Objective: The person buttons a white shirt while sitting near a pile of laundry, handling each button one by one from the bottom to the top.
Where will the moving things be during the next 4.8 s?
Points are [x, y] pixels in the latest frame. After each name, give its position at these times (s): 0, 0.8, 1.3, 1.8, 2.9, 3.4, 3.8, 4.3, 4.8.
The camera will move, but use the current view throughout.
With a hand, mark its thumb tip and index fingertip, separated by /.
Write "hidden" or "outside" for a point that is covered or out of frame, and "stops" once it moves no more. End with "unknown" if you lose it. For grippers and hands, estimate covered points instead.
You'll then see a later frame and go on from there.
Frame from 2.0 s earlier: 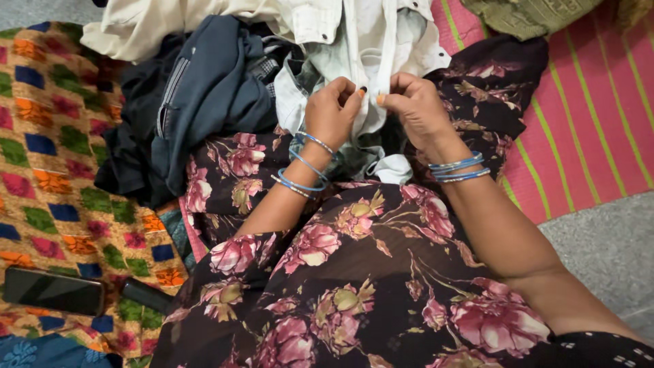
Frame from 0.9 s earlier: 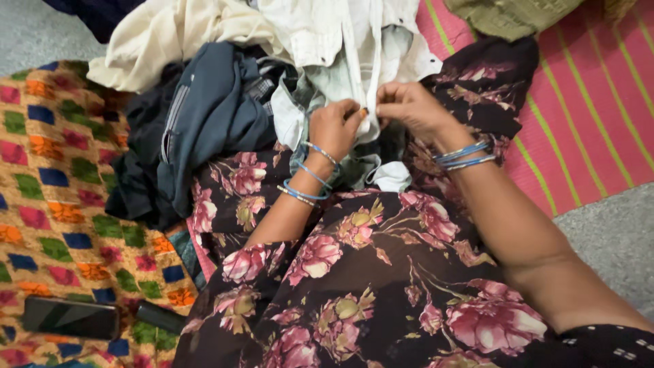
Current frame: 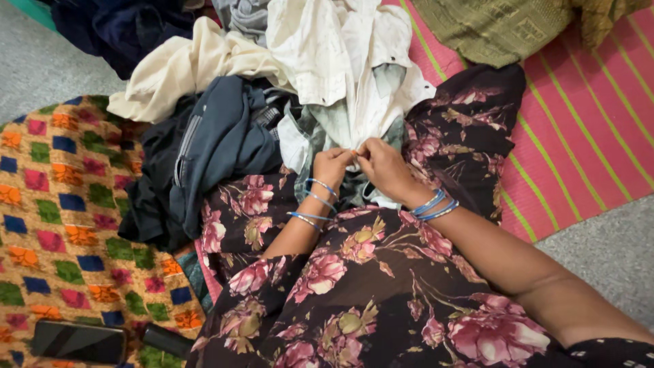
left hand: [353, 151]/[356, 153] [353, 151]/[353, 159] [351, 155]/[352, 162] [354, 163]/[349, 165] [349, 165]/[341, 168] [319, 113]/[292, 97] [285, 89]/[286, 86] [249, 125]/[249, 125] [350, 179]/[327, 141]
right hand: [359, 157]/[365, 152] [362, 161]/[365, 156] [365, 162]/[367, 156] [360, 165]/[367, 161] [356, 162]/[361, 163] [396, 129]/[398, 127] [408, 134]/[420, 112] [417, 108]/[416, 111] [440, 60]/[451, 46]

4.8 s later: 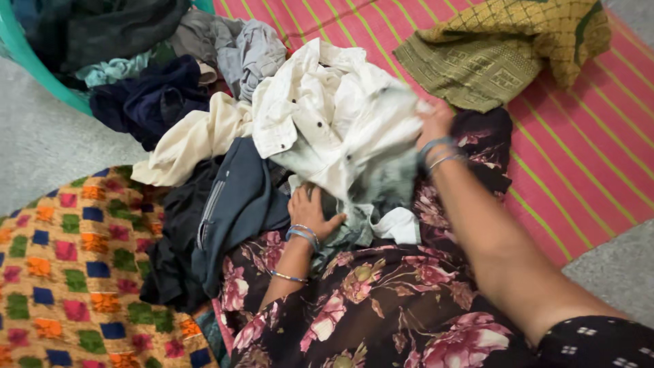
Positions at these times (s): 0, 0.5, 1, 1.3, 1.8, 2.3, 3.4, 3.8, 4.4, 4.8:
white button-up shirt with grey-green panels: [337, 133] [399, 162] [381, 169] [385, 157] [383, 160] [387, 157] [377, 150] [380, 145] [391, 167] [393, 172]
left hand: [341, 216]/[318, 183] [303, 225]/[308, 220] [314, 172]/[292, 155] [347, 179]/[325, 143] [299, 159]/[298, 155] [328, 114]/[327, 112] [311, 93]/[314, 87] [295, 53]/[289, 60] [324, 171]/[325, 163] [347, 225]/[357, 213]
right hand: [414, 106]/[422, 94] [505, 159]/[491, 146] [445, 131]/[445, 119] [407, 170]/[406, 158] [410, 168]/[410, 164] [404, 165]/[401, 161] [402, 167]/[396, 166] [406, 166]/[399, 165] [419, 165]/[410, 162] [422, 111]/[442, 91]

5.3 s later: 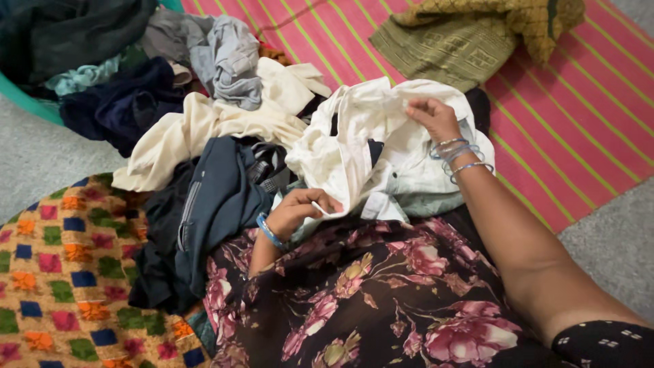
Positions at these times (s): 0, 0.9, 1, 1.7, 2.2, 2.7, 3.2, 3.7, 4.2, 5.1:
white button-up shirt with grey-green panels: [378, 153] [379, 149] [384, 147] [369, 147] [367, 152] [362, 151] [370, 152] [374, 152] [365, 155] [372, 142]
left hand: [319, 216]/[324, 216] [271, 159]/[273, 150] [280, 158]/[276, 147] [365, 186]/[361, 170] [355, 193]/[355, 180] [349, 194]/[349, 181] [336, 187]/[332, 184] [282, 171]/[280, 157] [236, 159]/[235, 158] [372, 228]/[378, 216]
right hand: [409, 112]/[409, 106] [481, 99]/[485, 93] [477, 121]/[481, 112] [374, 177]/[364, 167] [401, 163]/[389, 154] [373, 171]/[360, 160] [461, 122]/[452, 108] [486, 117]/[477, 110] [511, 94]/[508, 97] [403, 190]/[402, 189]

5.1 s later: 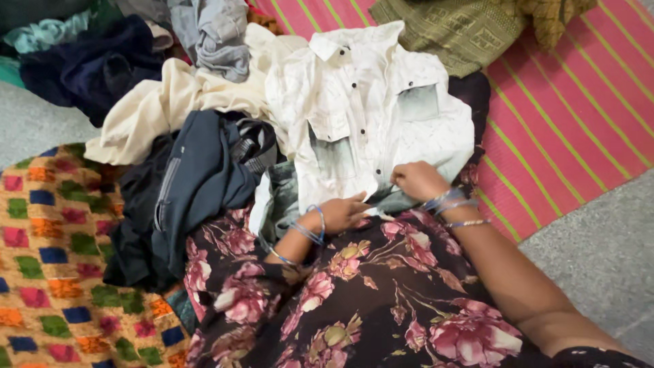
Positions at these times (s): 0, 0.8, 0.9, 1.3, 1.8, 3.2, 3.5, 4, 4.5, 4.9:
white button-up shirt with grey-green panels: [368, 128] [360, 125] [359, 122] [358, 118] [351, 121] [349, 116] stops
left hand: [361, 217]/[368, 205] [360, 204]/[358, 200] [356, 170]/[354, 171] [349, 141]/[348, 137] [347, 144]/[344, 140] [352, 125]/[353, 120] [358, 125]/[358, 121] [358, 131]/[360, 129] [358, 130]/[359, 130] [352, 128]/[352, 127]
right hand: [395, 179]/[394, 179] [373, 143]/[388, 132] [375, 143]/[385, 136] [370, 140]/[380, 137] [362, 140]/[378, 139] [369, 126]/[374, 124] [367, 128]/[371, 123] stops

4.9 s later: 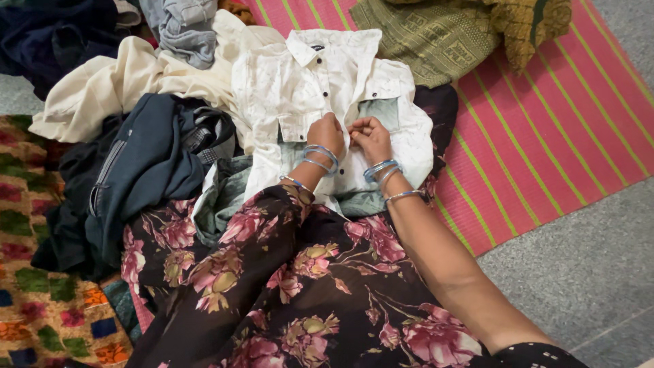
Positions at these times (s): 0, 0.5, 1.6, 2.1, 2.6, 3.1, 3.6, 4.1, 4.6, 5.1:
white button-up shirt with grey-green panels: [332, 118] [336, 115] [337, 118] [339, 117] [340, 114] [341, 118] [339, 125] [342, 131] stops
left hand: [336, 128]/[336, 128] [340, 132]/[339, 130] [341, 137]/[335, 135] [336, 137]/[332, 139] [334, 135]/[330, 136] [336, 143]/[331, 137] [339, 152]/[333, 142] [344, 187]/[340, 181] [288, 132]/[260, 114] [281, 114]/[265, 106]
right hand: [352, 133]/[357, 124] [347, 140]/[350, 128] [343, 144]/[346, 133] [341, 146]/[348, 131] [342, 144]/[346, 137] [344, 148]/[348, 144] [355, 134]/[354, 136] [348, 149]/[353, 158] [374, 139]/[384, 126] [404, 129]/[417, 103]

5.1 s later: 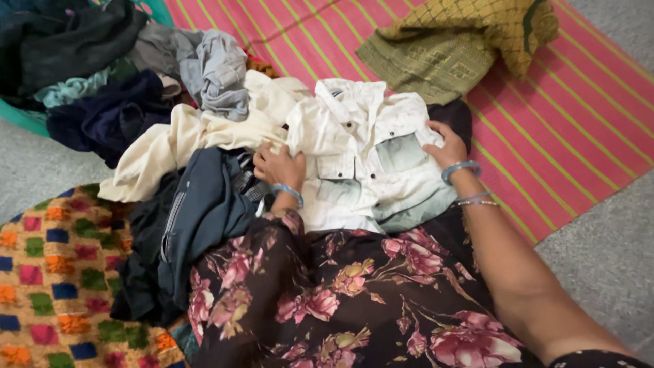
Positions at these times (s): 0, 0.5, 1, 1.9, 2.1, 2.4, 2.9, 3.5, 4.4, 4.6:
white button-up shirt with grey-green panels: [363, 158] [344, 168] [343, 168] [357, 175] [354, 171] [349, 166] stops
left hand: [302, 154]/[287, 150] [264, 184]/[251, 188] [354, 202]/[339, 161] [362, 239]/[358, 214] [358, 221]/[352, 205] [336, 169]/[333, 164] [334, 174]/[324, 175] [353, 162]/[350, 158] stops
right hand: [423, 147]/[431, 120] [426, 154]/[419, 142] [431, 149]/[427, 146] [356, 174]/[373, 167] [372, 169]/[378, 167] [373, 164]/[374, 164] [367, 165]/[368, 161] [362, 165]/[360, 160] stops

